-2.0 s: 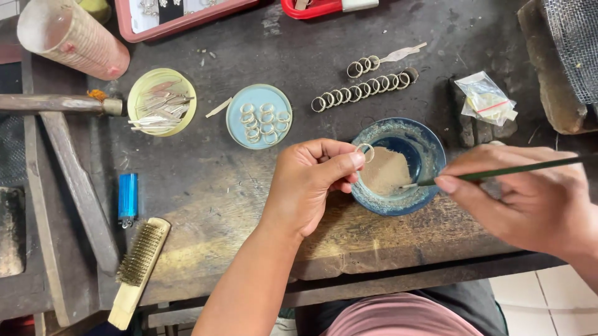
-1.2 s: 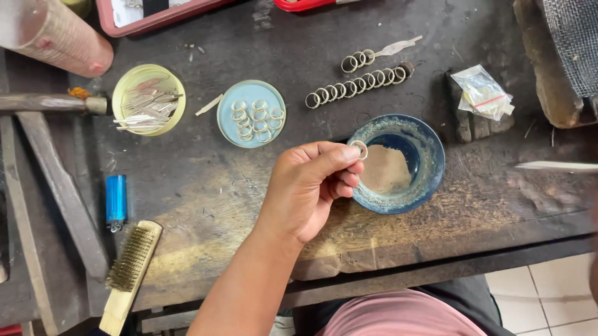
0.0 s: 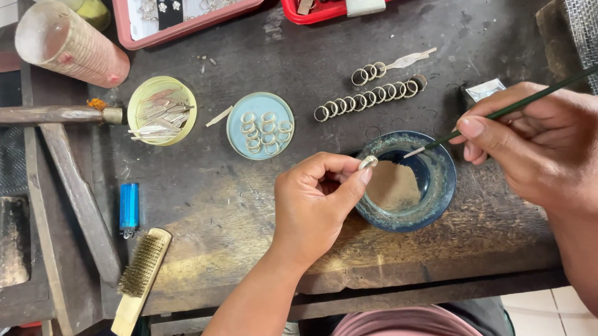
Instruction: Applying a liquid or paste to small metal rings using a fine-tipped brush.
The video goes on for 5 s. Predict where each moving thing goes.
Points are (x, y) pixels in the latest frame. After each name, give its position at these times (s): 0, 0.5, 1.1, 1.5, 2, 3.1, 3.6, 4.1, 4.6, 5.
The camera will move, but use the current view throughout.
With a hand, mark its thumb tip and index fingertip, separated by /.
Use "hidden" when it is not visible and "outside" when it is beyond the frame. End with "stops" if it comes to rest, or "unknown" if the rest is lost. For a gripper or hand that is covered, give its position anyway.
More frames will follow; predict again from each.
small silver ring: (368, 163) (371, 173) (370, 172) (368, 173) (369, 173) stops
thin green paintbrush: (509, 109) (500, 94) (490, 96) (487, 99) (491, 167) (477, 173) (499, 109) (494, 108) (492, 178) (479, 192)
left hand: (367, 173)/(366, 172) (365, 176)/(367, 182) stops
right hand: (463, 119)/(465, 122) (444, 117)/(450, 120) (436, 117)/(443, 123) (436, 119)/(442, 124) (451, 171)/(452, 157) (441, 175)/(439, 162) (455, 122)/(452, 126) (443, 123)/(449, 128) (459, 176)/(459, 165) (445, 184)/(443, 173)

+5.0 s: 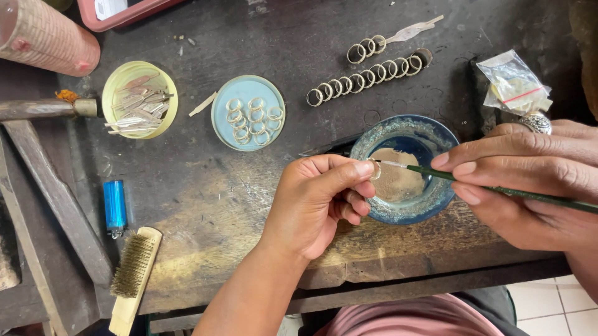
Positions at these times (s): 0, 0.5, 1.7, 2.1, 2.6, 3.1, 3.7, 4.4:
small silver ring: (373, 169) (371, 169) (381, 165) (387, 172) (376, 175) (377, 174) (381, 180) (373, 170)
thin green paintbrush: (500, 189) (496, 190) (548, 145) (576, 131) (571, 127) (554, 62) (536, 64) (529, 166)
left hand: (368, 166)/(371, 177) (368, 165)/(369, 177) (372, 169)/(376, 170) (378, 175)/(382, 168) (382, 174)/(392, 175) (383, 173)/(388, 181) (387, 178)/(398, 186) (378, 173)/(388, 181)
right hand: (459, 180)/(458, 168) (443, 177)/(451, 164) (513, 147)/(512, 135) (519, 132)/(514, 130) (511, 127)/(506, 126) (469, 99)/(475, 105) (459, 104)/(464, 109) (477, 165)/(484, 146)

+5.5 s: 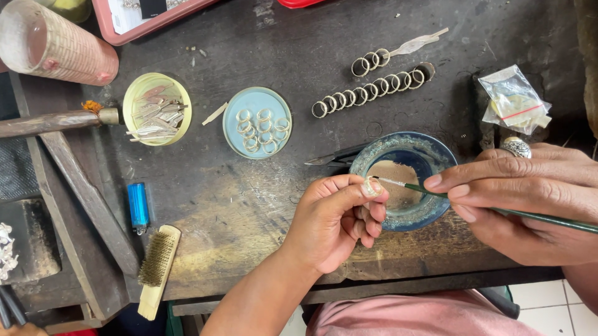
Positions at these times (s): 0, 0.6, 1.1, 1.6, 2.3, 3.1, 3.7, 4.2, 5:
small silver ring: (371, 188) (372, 187) (373, 189) (374, 199) (389, 196) (367, 171) (365, 182) (403, 273) (442, 327)
thin green paintbrush: (495, 208) (495, 211) (500, 213) (543, 177) (572, 165) outside (578, 186) (512, 281) (482, 295)
left hand: (376, 190)/(385, 198) (376, 191)/(386, 198) (376, 191)/(386, 199) (377, 196)/(377, 195) (378, 193)/(381, 194) (357, 172)/(362, 162) (366, 197)/(357, 193) (411, 290)/(399, 295) outside
right hand: (451, 194)/(455, 185) (454, 196)/(456, 186) (463, 197)/(465, 190) (508, 177)/(509, 163) (518, 167)/(515, 153) (522, 161)/(515, 146) (509, 183)/(475, 149) (462, 287)/(448, 251) (445, 308)/(433, 277)

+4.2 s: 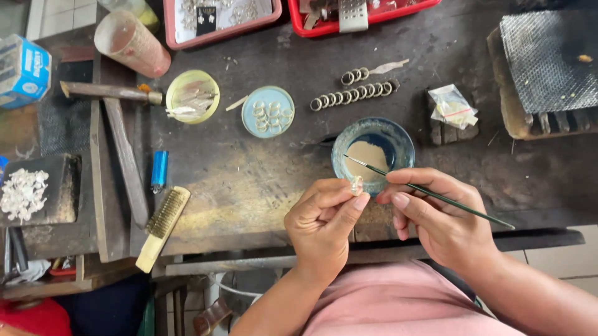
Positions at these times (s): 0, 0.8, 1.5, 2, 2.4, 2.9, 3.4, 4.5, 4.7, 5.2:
small silver ring: (357, 186) (385, 235) (383, 248) (357, 219) (345, 143) (344, 143) (341, 147) stops
thin green paintbrush: (430, 192) (417, 219) (420, 244) (445, 221) (481, 156) (514, 165) (453, 143) (433, 93) stops
left hand: (363, 201)/(353, 199) (384, 247)/(382, 244) (375, 252)/(374, 227) (357, 220)/(357, 205) (346, 145)/(344, 140) (344, 149)/(340, 141) stops
right hand: (398, 199)/(390, 177) (391, 229)/(384, 211) (386, 240)/(382, 231) (420, 216)/(405, 201) (434, 163)/(430, 157) (431, 160)/(423, 151) (402, 157)/(402, 153) (394, 112)/(394, 113) stops

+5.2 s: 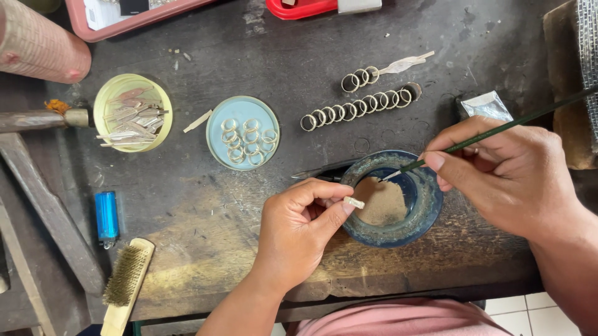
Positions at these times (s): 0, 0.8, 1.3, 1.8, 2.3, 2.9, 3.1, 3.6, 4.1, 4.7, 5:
thin green paintbrush: (495, 131) (496, 224) (491, 224) (488, 227) (485, 228) (498, 215) (502, 140) (487, 142) (487, 144) (485, 229) (481, 231)
right hand: (428, 155)/(428, 154) (443, 225)/(449, 214) (440, 223)/(444, 215) (434, 223)/(434, 214) (431, 224)/(435, 215) (439, 213)/(442, 201) (433, 162)/(435, 159) (424, 156)/(426, 160) (428, 161)/(429, 160) (432, 223)/(435, 215) (430, 224)/(433, 216)

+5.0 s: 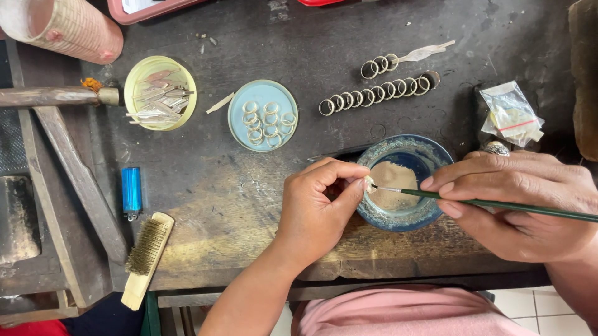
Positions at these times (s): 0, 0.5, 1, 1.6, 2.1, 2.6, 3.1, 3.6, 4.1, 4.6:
thin green paintbrush: (491, 203) (502, 196) (503, 127) (502, 128) (498, 195) (492, 203) (488, 202) (487, 207) (484, 211) (483, 211)
right hand: (441, 198)/(444, 189) (452, 195)/(452, 183) (439, 141)/(440, 141) (435, 142)/(437, 143) (454, 197)/(454, 185) (442, 198)/(446, 189) (444, 197)/(444, 188) (442, 202)/(442, 191) (445, 204)/(444, 193) (439, 204)/(441, 192)

